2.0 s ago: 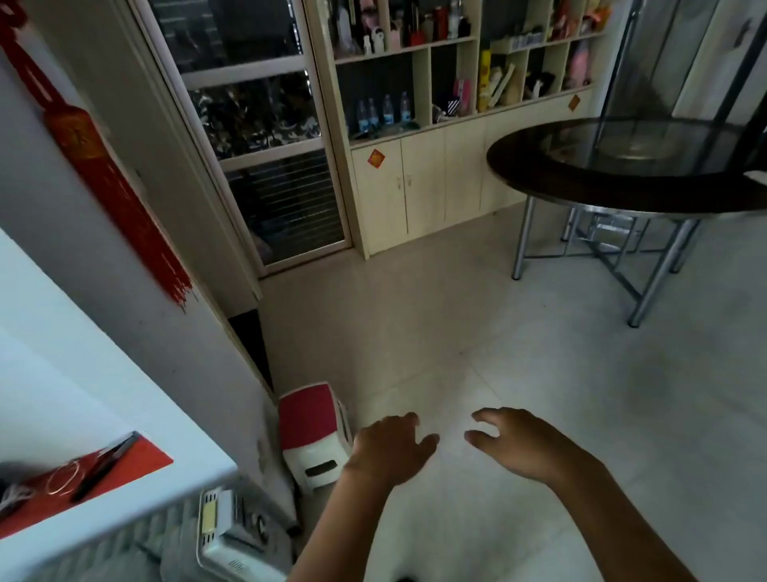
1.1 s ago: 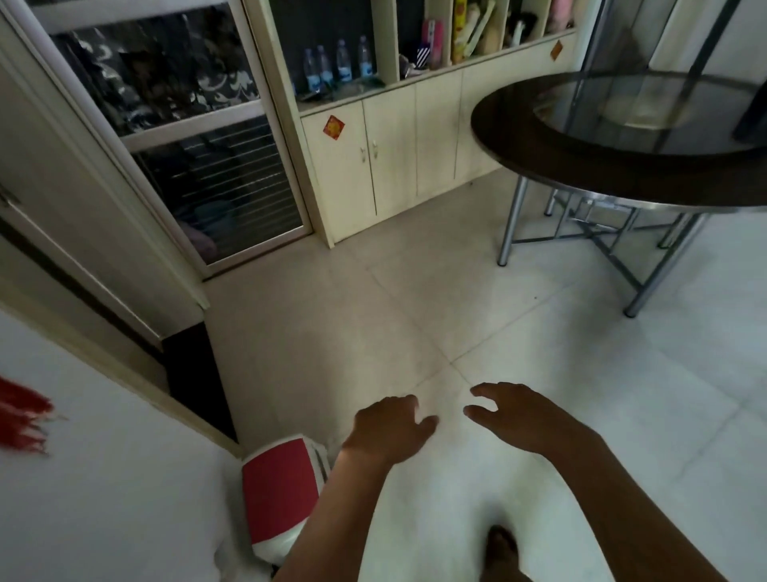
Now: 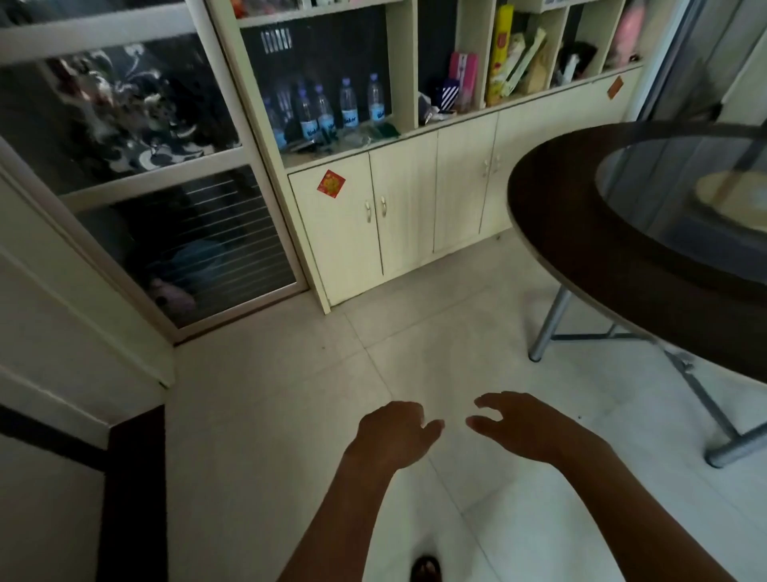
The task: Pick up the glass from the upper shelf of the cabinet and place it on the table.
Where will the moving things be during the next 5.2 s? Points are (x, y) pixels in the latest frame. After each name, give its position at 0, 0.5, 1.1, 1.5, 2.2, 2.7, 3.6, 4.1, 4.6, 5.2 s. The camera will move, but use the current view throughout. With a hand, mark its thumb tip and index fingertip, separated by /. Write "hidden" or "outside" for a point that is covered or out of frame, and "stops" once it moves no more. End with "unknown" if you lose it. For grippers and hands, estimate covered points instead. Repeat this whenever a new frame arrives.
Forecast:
left hand: (443, 416)/(420, 420) (442, 288)/(426, 298) (458, 196)/(445, 209) (449, 160)/(438, 169) (445, 110)/(435, 118) (446, 51)/(439, 60) outside outside outside outside
right hand: (464, 413)/(471, 393) (457, 290)/(463, 284) (468, 195)/(471, 197) (458, 160)/(462, 165) (455, 112)/(459, 117) (450, 47)/(448, 50) outside outside outside outside

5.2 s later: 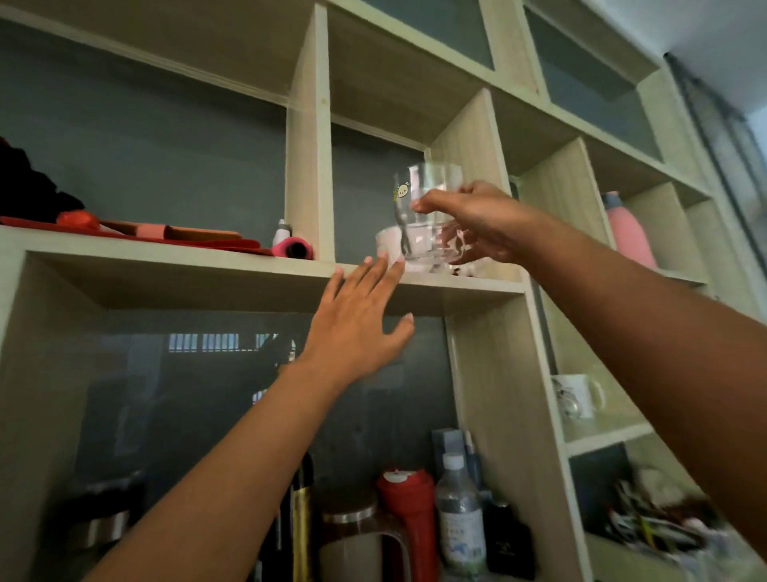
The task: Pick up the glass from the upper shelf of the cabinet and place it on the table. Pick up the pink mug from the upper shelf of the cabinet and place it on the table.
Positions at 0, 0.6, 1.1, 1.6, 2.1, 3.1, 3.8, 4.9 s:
clear drinking glass: (428, 214) outside hidden hidden hidden hidden hidden hidden
left hand: (411, 309)/(401, 251) outside unknown
right hand: (408, 205)/(425, 210) outside/(761, 498) unknown

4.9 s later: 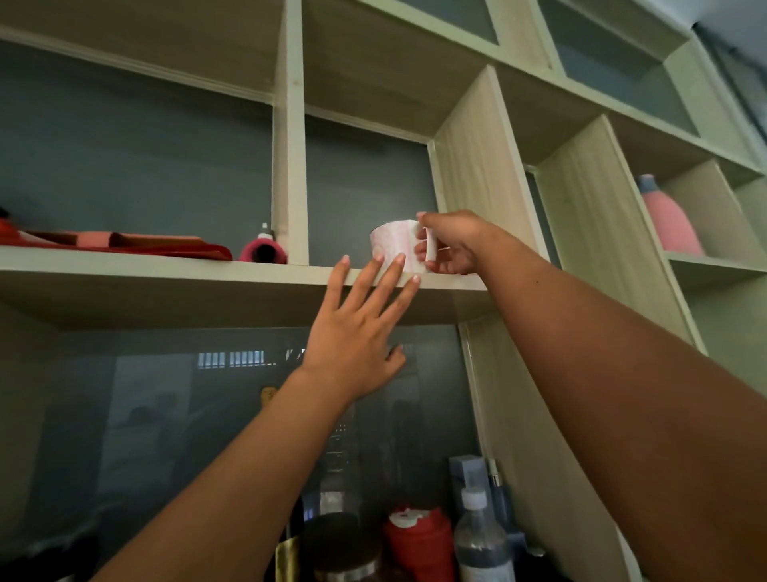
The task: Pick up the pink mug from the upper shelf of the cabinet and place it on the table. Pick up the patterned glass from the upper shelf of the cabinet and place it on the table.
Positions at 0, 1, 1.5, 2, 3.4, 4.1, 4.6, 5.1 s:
pink ceramic mug: (399, 246) (497, 206) outside hidden hidden hidden hidden hidden
left hand: (412, 339)/(418, 266) (516, 386)/(490, 384) outside unknown
right hand: (418, 218)/(415, 238) (550, 144)/(569, 149) outside unknown

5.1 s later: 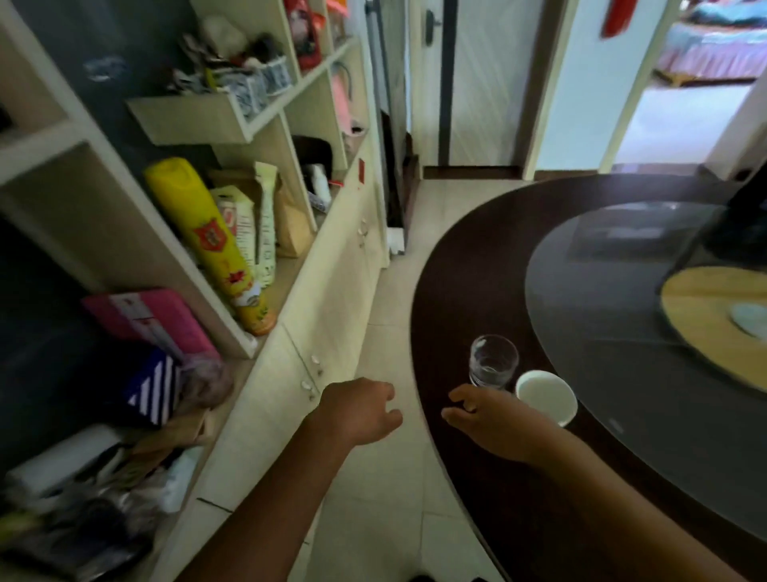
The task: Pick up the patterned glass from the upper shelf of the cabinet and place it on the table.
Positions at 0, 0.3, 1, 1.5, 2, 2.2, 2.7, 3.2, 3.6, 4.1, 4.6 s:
flower-patterned glass mug: hidden hidden hidden hidden hidden hidden hidden hidden outside outside (666, 537)
left hand: (405, 403)/(395, 387) (290, 331)/(277, 318) unknown
right hand: (440, 411)/(445, 395) (312, 327)/(315, 302) unknown

